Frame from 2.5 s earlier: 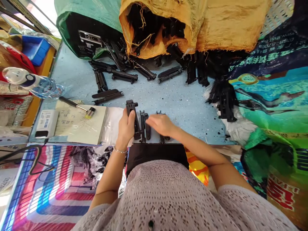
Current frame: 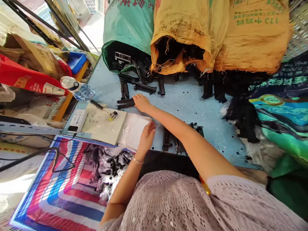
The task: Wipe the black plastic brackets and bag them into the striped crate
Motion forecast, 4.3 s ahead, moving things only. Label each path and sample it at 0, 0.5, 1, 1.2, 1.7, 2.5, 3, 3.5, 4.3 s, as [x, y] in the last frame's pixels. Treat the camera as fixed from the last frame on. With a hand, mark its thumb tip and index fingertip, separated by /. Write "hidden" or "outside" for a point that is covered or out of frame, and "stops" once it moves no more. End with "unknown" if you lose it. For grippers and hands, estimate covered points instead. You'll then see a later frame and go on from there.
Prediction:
black plastic bracket: [127, 103] [151, 129] [154, 133] [164, 135] [164, 150] [145, 124] [147, 137] [144, 132] hidden
black plastic bracket: [167, 138] [167, 138] [167, 138] [172, 134] [178, 122] [178, 122] [178, 122] [178, 122] [161, 120]
black plastic bracket: [178, 144] [178, 144] [178, 144] [181, 135] [185, 127] stops
black plastic bracket: [190, 137] [190, 137] [190, 137] [190, 137] [197, 129] stops
black plastic bracket: [198, 132] [198, 132] [198, 132] [200, 136] [208, 127] stops
clear plastic bag: hidden hidden hidden hidden hidden [137, 132] [140, 133] [144, 129] hidden
left hand: [156, 128]/[152, 121] [153, 126]/[155, 126] [156, 129]/[157, 129] [166, 128]/[165, 131] [159, 140]/[161, 148] [134, 135]/[138, 133] [138, 143]/[145, 134] [150, 156]/[156, 145] [121, 159]/[118, 162]
right hand: [135, 105]/[133, 99] [155, 117]/[157, 117] [165, 145]/[167, 144] [186, 136]/[187, 127] [176, 147]/[169, 143] [148, 129]/[148, 131] [152, 142]/[152, 147] [150, 143]/[154, 147] [169, 116]/[163, 114]

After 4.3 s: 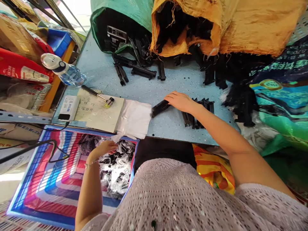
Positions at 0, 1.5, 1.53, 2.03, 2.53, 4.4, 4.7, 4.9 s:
black plastic bracket: [161, 107] [141, 117] [140, 117] hidden hidden hidden hidden hidden
black plastic bracket: [187, 117] [187, 117] [187, 117] [186, 113] [174, 109] [114, 151] hidden hidden
black plastic bracket: [198, 116] [198, 116] [198, 116] [198, 116] [198, 116] [198, 116] [191, 111] [187, 110]
clear plastic bag: hidden hidden hidden [136, 118] [136, 118] [118, 151] hidden hidden
left hand: [121, 147]/[117, 150] [149, 141]/[156, 131] [147, 142]/[154, 133] [97, 144]/[100, 143] [125, 143]/[125, 144] [108, 156]/[112, 147] unknown
right hand: [169, 102]/[164, 100] [147, 131]/[146, 127] [147, 133]/[145, 130] [187, 105]/[178, 102] [181, 115]/[181, 108] [187, 119]/[179, 115] [195, 113]/[196, 109] [192, 116]/[193, 113]

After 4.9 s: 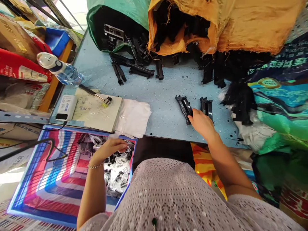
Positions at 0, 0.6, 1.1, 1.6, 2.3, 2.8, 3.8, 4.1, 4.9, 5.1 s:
black plastic bracket: [185, 109] [159, 102] [144, 107] [142, 123] hidden hidden hidden hidden hidden hidden
black plastic bracket: [207, 109] [207, 109] [207, 109] [207, 109] [207, 109] [201, 110] [146, 126] [145, 116] hidden hidden
clear plastic bag: hidden hidden hidden hidden [134, 117] [134, 117] [137, 116] [145, 114] [111, 148] hidden
left hand: [127, 142]/[125, 143] [139, 119]/[137, 119] [130, 120]/[137, 116] [129, 122]/[135, 109] unknown
right hand: [190, 115]/[192, 112] [160, 111]/[156, 113] [148, 115]/[144, 116] [146, 126]/[143, 129] [197, 114]/[196, 110] [201, 120]/[200, 119] [153, 129]/[150, 132] [149, 125]/[150, 126] [160, 122]/[159, 120] [161, 122]/[160, 121]

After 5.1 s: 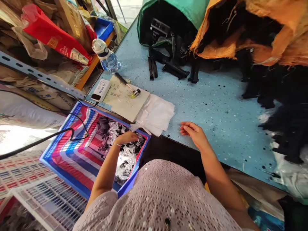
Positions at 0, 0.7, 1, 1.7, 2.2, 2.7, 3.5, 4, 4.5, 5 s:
black plastic bracket: [176, 70] [179, 72] [210, 86] [197, 116] [207, 127] [233, 135] stops
black plastic bracket: [194, 71] [197, 67] [225, 82] [236, 84] [223, 81] [212, 114] [229, 129] stops
black plastic bracket: [153, 67] [167, 73] [191, 82] [196, 88] [196, 88] [196, 88] [188, 88] [186, 114] [187, 125] [191, 128]
black plastic bracket: hidden hidden [263, 83] [263, 83] [263, 83] [263, 83] [263, 83] [263, 83] [265, 78] [198, 103]
left hand: [142, 143]/[142, 143] [173, 87]/[172, 76] [202, 101]/[196, 88] [196, 113]/[195, 116] [204, 126]/[202, 115] [199, 111]/[198, 110] [187, 108]/[185, 107] [190, 108]/[190, 104] [187, 120]/[183, 113] [203, 107]/[199, 100]
right hand: [183, 127]/[181, 125] [186, 78]/[186, 77] [211, 94]/[205, 95] [196, 129]/[192, 133] [226, 82]/[223, 84] [212, 100]/[205, 111] [186, 96]/[186, 100] [191, 104]/[191, 111] [236, 88]/[240, 87] [214, 122]/[211, 113]

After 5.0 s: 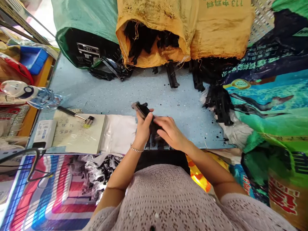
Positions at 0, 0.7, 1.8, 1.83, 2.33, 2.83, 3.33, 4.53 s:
black plastic bracket: [171, 137] [171, 137] [171, 137] [171, 137] [172, 132] [180, 112] stops
black plastic bracket: [160, 138] [160, 138] [160, 138] [160, 138] [165, 133] [171, 121] stops
black plastic bracket: [154, 133] [159, 138] [159, 138] [159, 138] [157, 134] [163, 126] stops
black plastic bracket: [144, 114] [138, 128] [152, 137] [152, 137] [149, 134] [157, 126] stops
black plastic bracket: [172, 75] [172, 75] [144, 131] [143, 131] [141, 135] [148, 136] [129, 132] [125, 128]
left hand: [150, 115]/[147, 108] [135, 116]/[137, 115] [147, 123]/[147, 120] [147, 123]/[147, 120] [141, 125]/[142, 123] [143, 131]/[145, 123] [126, 134]/[125, 135] [119, 135]/[114, 135]
right hand: [163, 125]/[159, 118] [143, 136]/[150, 136] [147, 112]/[150, 115] [147, 112]/[150, 116] [164, 136]/[165, 123] [153, 148]/[152, 135] [138, 136]/[136, 132] [134, 129]/[130, 130]

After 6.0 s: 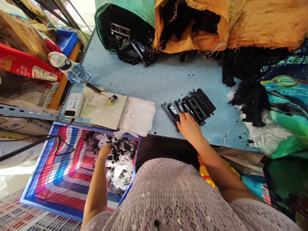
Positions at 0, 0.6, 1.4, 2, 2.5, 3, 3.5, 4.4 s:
black plastic bracket: [183, 109] [183, 109] [183, 109] [185, 113] [182, 112] [156, 101] [155, 124] [151, 122]
black plastic bracket: [172, 115] [167, 109] [148, 119] [116, 151] hidden hidden hidden hidden
clear plastic bag: [139, 116] [140, 115] [143, 114] [119, 151] hidden hidden hidden hidden
clear plastic bag: hidden hidden hidden [140, 115] [140, 115] [139, 114] [143, 114] [146, 114]
right hand: [178, 122]/[178, 117] [170, 117]/[166, 117] [152, 124]/[151, 126] [187, 117]/[187, 112] [188, 121]/[188, 111] [158, 110]/[155, 110] [161, 127]/[157, 127] [154, 128]/[153, 122]

